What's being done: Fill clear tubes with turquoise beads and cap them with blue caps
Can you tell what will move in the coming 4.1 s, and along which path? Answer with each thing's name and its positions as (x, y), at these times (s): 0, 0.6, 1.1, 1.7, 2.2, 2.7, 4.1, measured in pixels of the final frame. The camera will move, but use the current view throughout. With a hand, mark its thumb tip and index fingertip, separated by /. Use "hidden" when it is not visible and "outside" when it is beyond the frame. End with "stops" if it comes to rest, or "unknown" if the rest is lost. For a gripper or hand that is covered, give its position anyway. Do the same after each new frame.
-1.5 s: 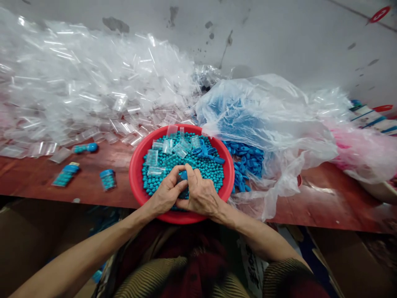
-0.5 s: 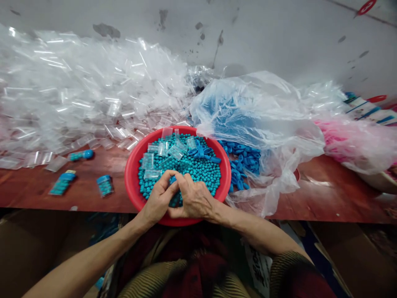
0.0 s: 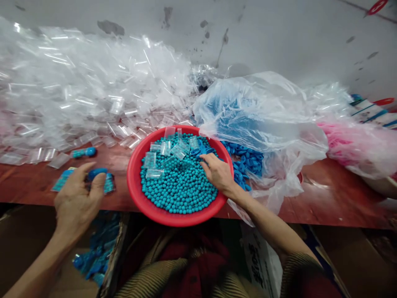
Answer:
bead-filled clear tube with blue cap: (95, 175) (107, 174) stops
clear tube of turquoise beads: hidden (182, 164) (187, 166) (185, 169) (184, 176) (183, 179) (184, 182)
blue cap: hidden hidden (195, 163) (191, 166) (188, 170) (187, 174) (185, 175)
left hand: (104, 176)/(99, 161) (184, 169)/(186, 161) (190, 170)/(190, 167) (192, 173)/(191, 169) (194, 179)/(191, 163) (194, 180)/(191, 168) (192, 181)/(191, 175)
right hand: (201, 164)/(196, 157) (201, 167)/(202, 167) (200, 169)/(195, 161) (194, 166)/(193, 169) (193, 170)/(193, 176) (194, 176)/(189, 178) (175, 197)/(185, 174)

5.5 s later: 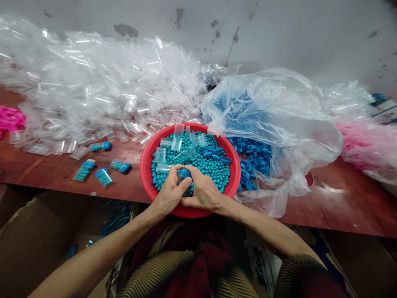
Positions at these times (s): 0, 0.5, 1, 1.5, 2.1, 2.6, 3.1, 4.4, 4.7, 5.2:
clear tube of turquoise beads: (185, 182) (173, 185) (117, 184) stops
blue cap: (184, 174) (169, 176) (149, 178) (127, 181) stops
blue cap: hidden hidden hidden hidden hidden hidden (204, 164) (190, 164) (192, 163) (192, 168)
left hand: (190, 178)/(187, 171) (173, 178)/(175, 169) (155, 164)/(157, 155) (187, 167)/(186, 164) (195, 171)/(194, 169) (191, 170)/(186, 173) (192, 171)/(188, 174) (190, 176)/(192, 160) stops
right hand: (177, 198)/(181, 168) (166, 198)/(163, 164) (206, 156)/(203, 153) (205, 173)/(206, 168) (205, 162)/(205, 162) (206, 152)/(204, 153) (201, 167)/(205, 161) (193, 175)/(192, 175) (197, 169)/(190, 164) (198, 171)/(192, 171)

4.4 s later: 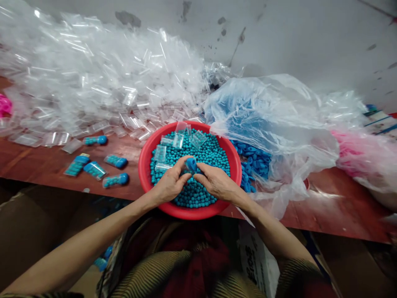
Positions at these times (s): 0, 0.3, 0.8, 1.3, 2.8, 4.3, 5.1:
clear tube of turquoise beads: (187, 169) (189, 168) (189, 170) (188, 176) (186, 174) hidden (114, 158)
blue cap: (192, 164) (194, 163) (194, 168) (193, 174) (187, 166) hidden (124, 159)
left hand: (192, 176)/(193, 159) (192, 175)/(193, 160) (194, 176)/(195, 160) (192, 178)/(196, 168) (191, 172)/(192, 159) unknown
right hand: (195, 175)/(193, 175) (199, 169)/(191, 164) (200, 172)/(193, 171) (198, 179)/(199, 184) (178, 186)/(185, 158) (201, 171)/(197, 163) (191, 167)/(191, 163)

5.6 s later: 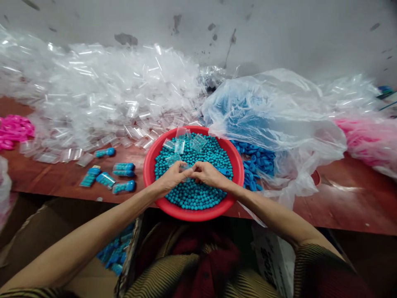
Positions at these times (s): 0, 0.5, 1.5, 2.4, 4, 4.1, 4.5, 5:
clear tube of turquoise beads: (187, 169) (188, 172) (190, 177) (191, 172) hidden hidden (195, 166) (194, 165)
left hand: (194, 170)/(189, 166) (180, 185)/(181, 179) (190, 186)/(192, 173) (190, 182)/(195, 161) unknown
right hand: (190, 175)/(192, 175) (183, 160)/(180, 159) (198, 179)/(194, 180) (194, 165)/(189, 165) (195, 153)/(194, 155) (192, 154)/(191, 156) (195, 149)/(191, 152) (190, 154)/(188, 156)

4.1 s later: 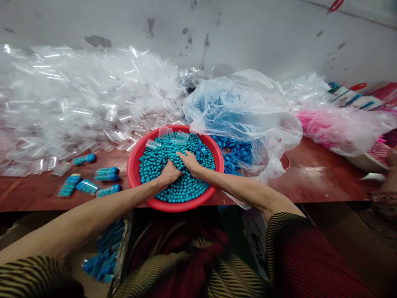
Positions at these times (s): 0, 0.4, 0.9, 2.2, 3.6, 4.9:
clear tube of turquoise beads: hidden (180, 162) (178, 162) (178, 164) hidden (167, 166)
left hand: (189, 169)/(186, 155) (190, 168)/(185, 155) (192, 169)/(186, 152) (191, 171)/(187, 155) (190, 179)/(191, 164) (172, 175)/(166, 157)
right hand: (176, 151)/(176, 154) (178, 147)/(175, 150) (174, 152)/(172, 154) (173, 153)/(173, 156) (162, 156)/(163, 162) (170, 162)/(159, 155)

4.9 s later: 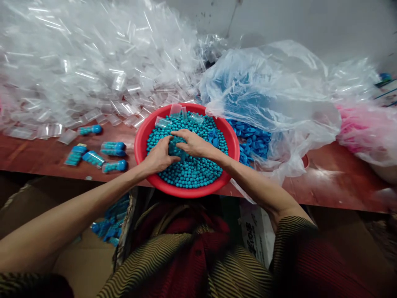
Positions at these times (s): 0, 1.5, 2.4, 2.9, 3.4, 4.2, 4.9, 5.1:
clear tube of turquoise beads: (176, 148) (178, 156) (183, 164) (186, 161) (184, 161) (183, 158) (183, 160) (184, 161)
blue cap: hidden hidden hidden hidden (197, 146) (186, 151) stops
left hand: (180, 159)/(175, 139) (181, 159)/(181, 157) (192, 158)/(186, 159) (195, 161)/(193, 156) (193, 159)/(191, 154) (192, 157)/(189, 146) (192, 155)/(188, 148) (193, 156)/(189, 149)
right hand: (180, 145)/(169, 135) (185, 159)/(182, 159) (218, 140)/(213, 139) (208, 146)/(205, 146) (200, 149)/(196, 145) (193, 152)/(188, 150) (195, 157)/(192, 149) (194, 151)/(197, 145)

